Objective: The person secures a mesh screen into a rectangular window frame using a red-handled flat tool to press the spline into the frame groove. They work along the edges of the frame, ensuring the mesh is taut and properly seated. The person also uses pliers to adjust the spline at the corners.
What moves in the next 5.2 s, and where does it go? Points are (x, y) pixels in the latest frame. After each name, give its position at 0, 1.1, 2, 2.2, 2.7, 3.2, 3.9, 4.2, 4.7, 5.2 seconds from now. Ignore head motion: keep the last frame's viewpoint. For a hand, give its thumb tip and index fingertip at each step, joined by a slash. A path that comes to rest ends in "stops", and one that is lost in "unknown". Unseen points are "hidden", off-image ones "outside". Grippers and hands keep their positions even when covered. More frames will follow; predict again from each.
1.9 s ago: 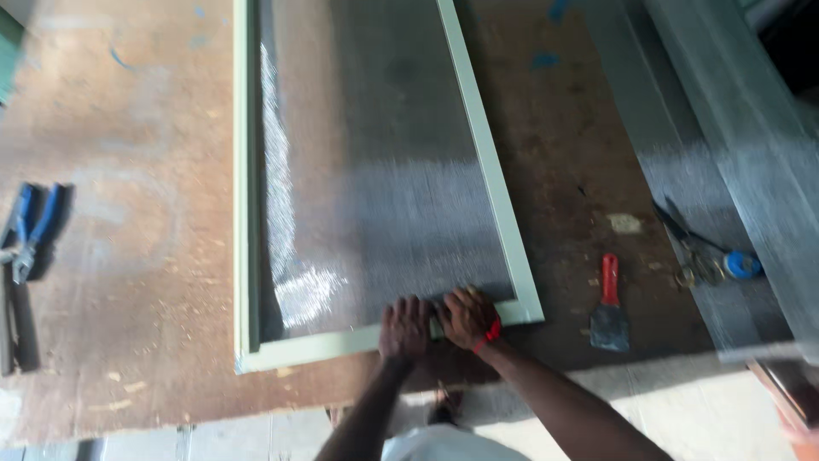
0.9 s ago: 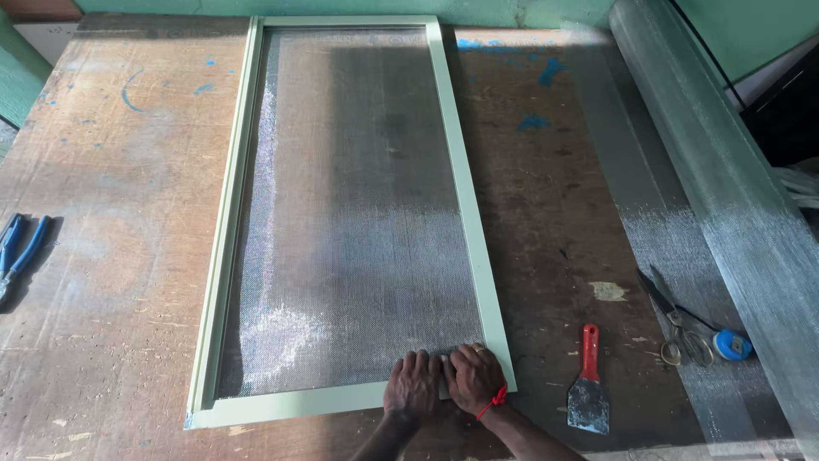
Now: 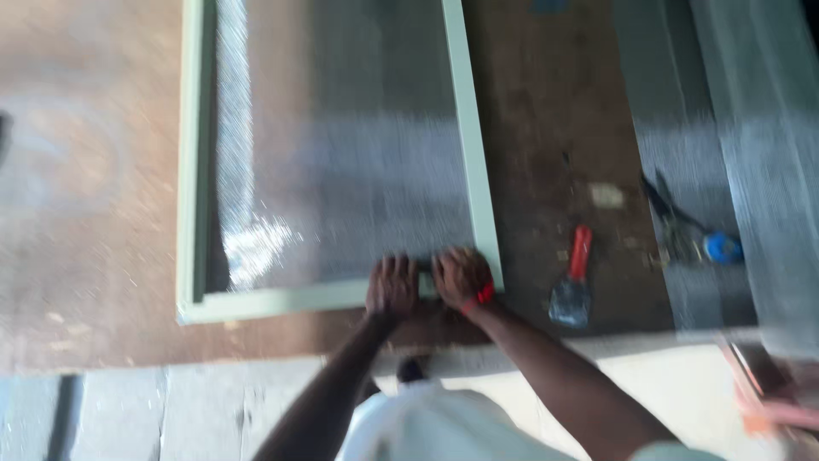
red-handled putty knife: (575, 278) (459, 222) (428, 236) (421, 232) (410, 234) (365, 231) (325, 238) (304, 238) (275, 248) (261, 243)
left hand: (411, 284)/(410, 263) (442, 312)/(410, 279) (421, 317)/(387, 280) (412, 314)/(373, 280) (407, 312)/(374, 277) (364, 317)/(327, 283) (322, 322)/(294, 285) (309, 323)/(281, 282) (296, 321)/(271, 278) (276, 333)/(266, 287)
right hand: (436, 265)/(447, 274) (454, 219)/(463, 210) (421, 234)/(428, 234) (409, 232)/(417, 233) (408, 240)/(418, 239) (361, 232)/(370, 237) (335, 235)/(345, 239) (313, 240)/(323, 243) (297, 256)/(312, 252) (277, 244)/(285, 249)

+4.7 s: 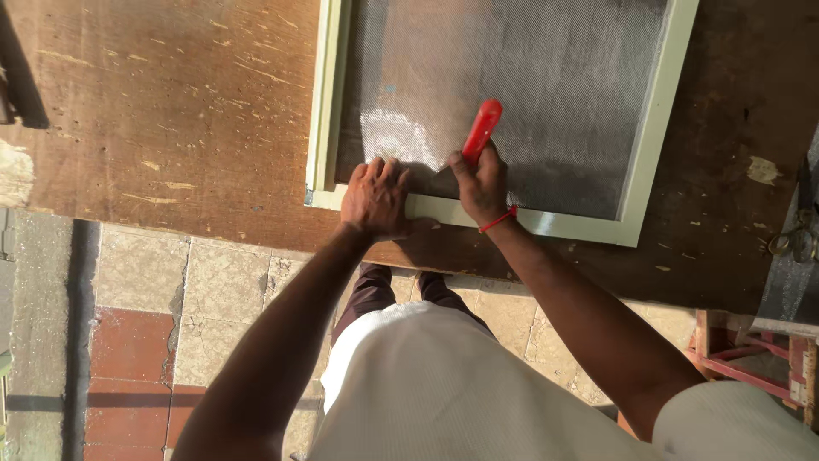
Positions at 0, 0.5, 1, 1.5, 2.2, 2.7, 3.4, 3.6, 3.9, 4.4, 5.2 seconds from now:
red-handled putty knife: (468, 156) (422, 137) (397, 149) (364, 150) (311, 206) (209, 169) (266, 199) (246, 189) stops
left hand: (433, 230)/(402, 174) (395, 233)/(383, 179) (386, 235)/(349, 162) (372, 234)/(320, 157) (318, 233)/(316, 228) (208, 201)/(191, 192) (288, 186)/(274, 167) (323, 205)/(315, 190) (323, 225)/(317, 212) (420, 235)/(414, 204) (416, 245)/(405, 211)
right hand: (452, 158)/(462, 155) (409, 132)/(414, 139) (386, 141)/(396, 142) (361, 157)/(375, 145) (387, 228)/(393, 206) (412, 236)/(419, 207) (522, 253)/(532, 221) (577, 227)/(577, 193) (622, 222)/(617, 195) (573, 247)/(578, 216) (570, 258)/(584, 227)

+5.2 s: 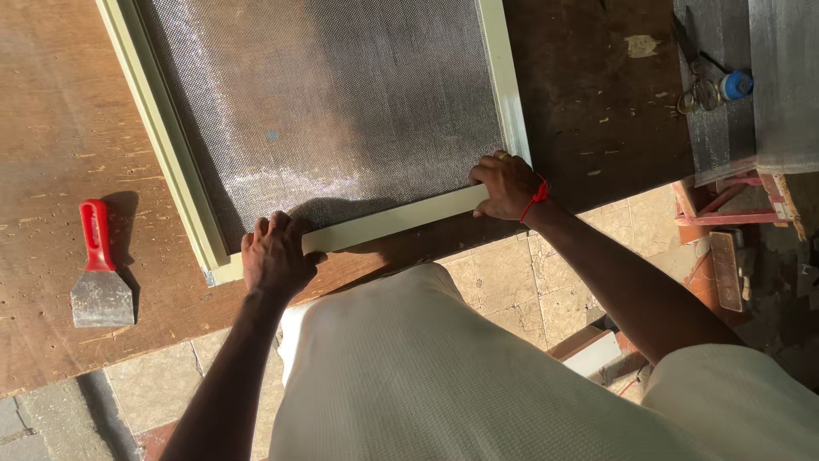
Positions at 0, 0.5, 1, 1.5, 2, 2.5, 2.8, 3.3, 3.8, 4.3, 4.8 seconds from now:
blue-handled pliers: outside outside outside outside (96, 231) (127, 211) (177, 202) (145, 209) (190, 197) (195, 195) (226, 189)
left hand: (323, 258)/(302, 229) (340, 257)/(301, 220) outside outside (275, 228)/(271, 186) (237, 179)/(214, 127) stops
right hand: (475, 216)/(476, 184) (500, 230)/(513, 197) (479, 238)/(480, 215) (390, 252)/(392, 242) (272, 157)/(272, 113) (266, 161)/(258, 145) (265, 151)/(258, 144) (258, 155)/(253, 153) (275, 153)/(267, 140) (287, 153)/(276, 142) (305, 152)/(298, 139)

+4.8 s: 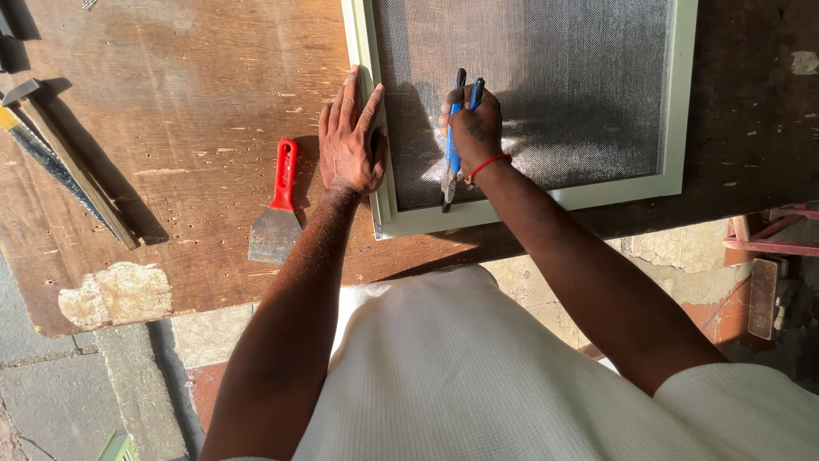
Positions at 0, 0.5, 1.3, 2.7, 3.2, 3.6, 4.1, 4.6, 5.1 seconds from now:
blue-handled pliers: (456, 145) (473, 141) (502, 142) (524, 139) (546, 132) (558, 127) (575, 126) (595, 118) (616, 114)
left hand: (380, 136)/(379, 83) (378, 134)/(378, 81) (379, 135)/(380, 85) (341, 123)/(341, 76) (337, 133)/(332, 76) (336, 130)/(333, 75) (332, 128)/(332, 74) (331, 131)/(330, 77) (329, 122)/(329, 74)
right hand: (452, 115)/(451, 102) (470, 117)/(467, 101) (494, 116)/(485, 105) (521, 119)/(514, 103) (541, 110)/(534, 92) (555, 108)/(554, 89) (576, 108)/(569, 86) (596, 101)/(589, 78) (620, 102)/(612, 79)

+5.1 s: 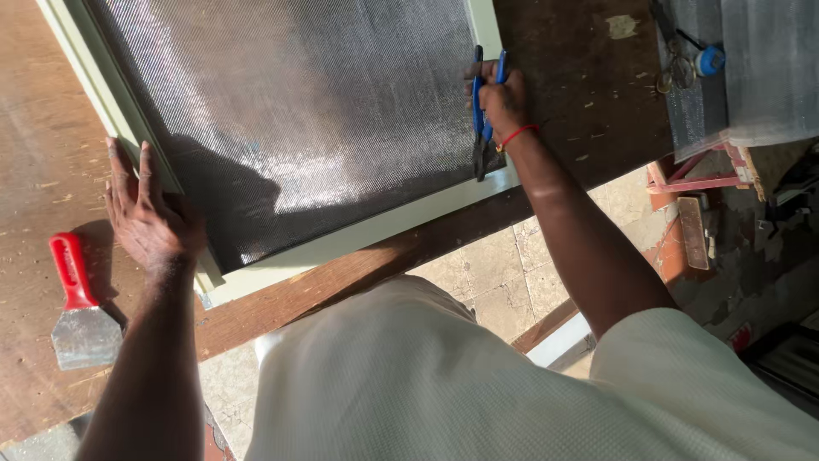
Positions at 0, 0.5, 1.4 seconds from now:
blue-handled pliers: (484, 118) (503, 116) (464, 84)
left hand: (168, 193)/(148, 145) (162, 195)/(140, 149) (218, 194)/(164, 150)
right hand: (489, 103)/(475, 81) (501, 95)/(491, 76) (471, 59)/(449, 11)

